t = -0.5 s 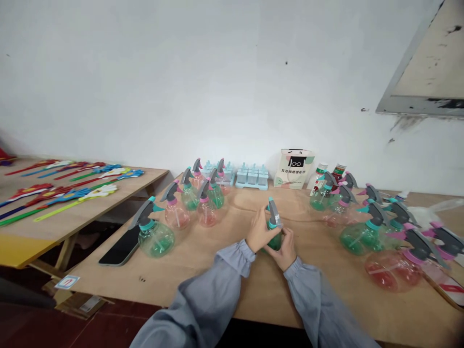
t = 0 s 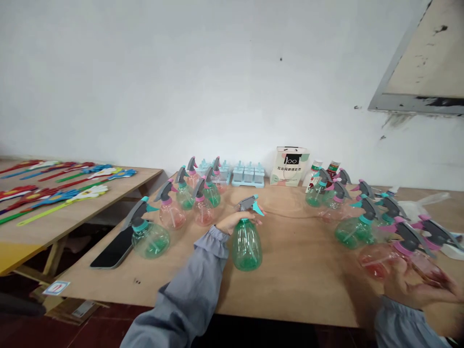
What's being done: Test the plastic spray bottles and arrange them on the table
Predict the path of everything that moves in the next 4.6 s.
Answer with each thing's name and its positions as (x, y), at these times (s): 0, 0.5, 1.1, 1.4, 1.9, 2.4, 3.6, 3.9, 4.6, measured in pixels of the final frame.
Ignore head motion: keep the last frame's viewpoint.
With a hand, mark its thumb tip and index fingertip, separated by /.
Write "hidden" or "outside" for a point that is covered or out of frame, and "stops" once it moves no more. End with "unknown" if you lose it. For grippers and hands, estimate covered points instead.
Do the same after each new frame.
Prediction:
green spray bottle: (246, 240) (244, 243) (247, 238) (247, 240) (248, 239) (249, 239) (221, 235) (191, 237) (192, 234)
pink spray bottle: (384, 256) (357, 251) (286, 222) stops
left hand: (257, 217)/(261, 211) (254, 222)/(265, 214) (251, 217)/(258, 212) (255, 221)/(261, 216) (254, 220)/(263, 213) (254, 217)/(262, 211) (228, 215)/(228, 208) (196, 215)/(193, 216) (213, 230)/(198, 216)

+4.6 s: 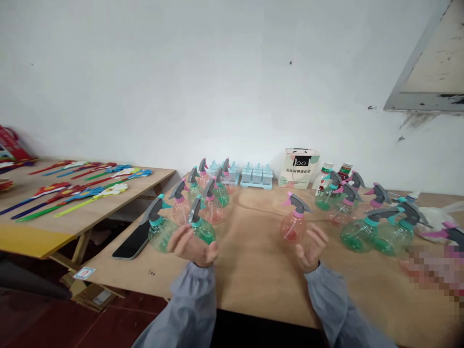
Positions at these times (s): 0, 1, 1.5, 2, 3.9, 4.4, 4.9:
pink spray bottle: (293, 224) (293, 224) (294, 222) hidden (261, 232) (258, 228) (257, 227)
green spray bottle: (360, 234) (360, 234) (360, 234) (361, 233) (294, 224) stops
left hand: (223, 226)/(209, 213) (301, 213)/(306, 214) (305, 223)/(281, 199) unknown
right hand: (292, 244)/(301, 230) (249, 262)/(248, 256) (363, 237)/(373, 236) (351, 227)/(378, 231) (294, 225)/(301, 216) stops

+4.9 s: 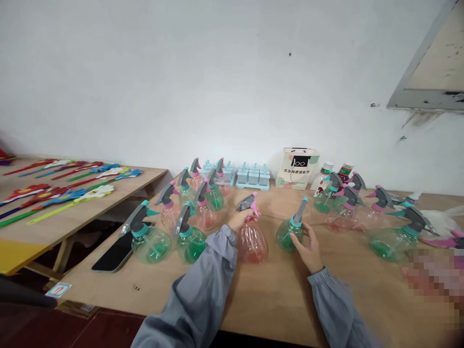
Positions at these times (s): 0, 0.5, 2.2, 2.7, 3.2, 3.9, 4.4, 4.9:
pink spray bottle: (252, 237) (246, 225) (246, 184) stops
green spray bottle: (291, 231) (291, 232) (273, 239) (264, 242) (260, 253) stops
pink spray bottle: (341, 214) (341, 214) (341, 214) (344, 214) (340, 215) (304, 231) stops
left hand: (256, 214)/(258, 213) (253, 209)/(251, 196) (289, 232)/(282, 205) (275, 226)/(274, 208) (268, 230)/(273, 218) (265, 229)/(270, 225) stops
right hand: (291, 233)/(298, 223) (291, 233)/(298, 223) (271, 247)/(276, 229) (336, 208)/(366, 205) (332, 210)/(356, 205) (301, 229)/(310, 219) stops

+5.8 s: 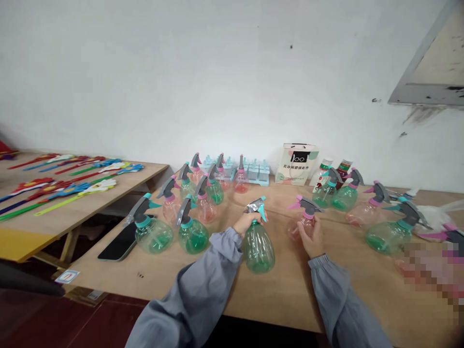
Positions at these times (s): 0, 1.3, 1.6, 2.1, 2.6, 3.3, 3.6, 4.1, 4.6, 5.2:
green spray bottle: (258, 244) (237, 194) stops
pink spray bottle: (302, 224) (302, 225) (302, 226) (288, 227) (276, 232) (256, 239) (255, 239) stops
green spray bottle: (324, 192) (324, 192) (324, 192) (324, 192) (326, 192) (316, 207) (300, 222) stops
left hand: (262, 219)/(269, 214) (246, 195)/(234, 188) (244, 193)/(233, 183) (292, 234)/(278, 197) unknown
right hand: (298, 224)/(308, 213) (295, 224)/(306, 216) (295, 225)/(304, 216) (282, 233)/(293, 219) (318, 198)/(333, 195) (306, 209)/(326, 205) (291, 230)/(310, 216) stops

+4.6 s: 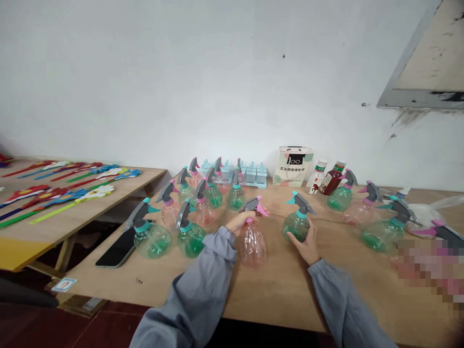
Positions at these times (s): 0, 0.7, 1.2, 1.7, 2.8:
pink spray bottle: (252, 240) (251, 241) (249, 241) (230, 214) (233, 213)
green spray bottle: (296, 222) (296, 223) (296, 223) (296, 224) (275, 231)
left hand: (257, 219)/(264, 213) (253, 218)/(260, 214) (254, 217)/(260, 215) (239, 199)/(236, 194) unknown
right hand: (288, 232)/(305, 217) (289, 232)/(305, 217) (288, 232)/(305, 217) (289, 233)/(305, 217) (273, 247)/(287, 226)

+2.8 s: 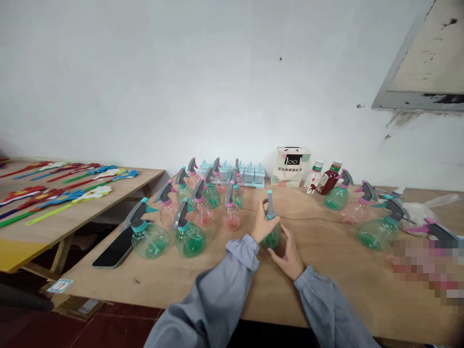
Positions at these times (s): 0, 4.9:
green spray bottle: (272, 230) (221, 236)
pink spray bottle: (423, 259) (273, 245)
right hand: (271, 246)/(284, 225) (290, 254)/(299, 232)

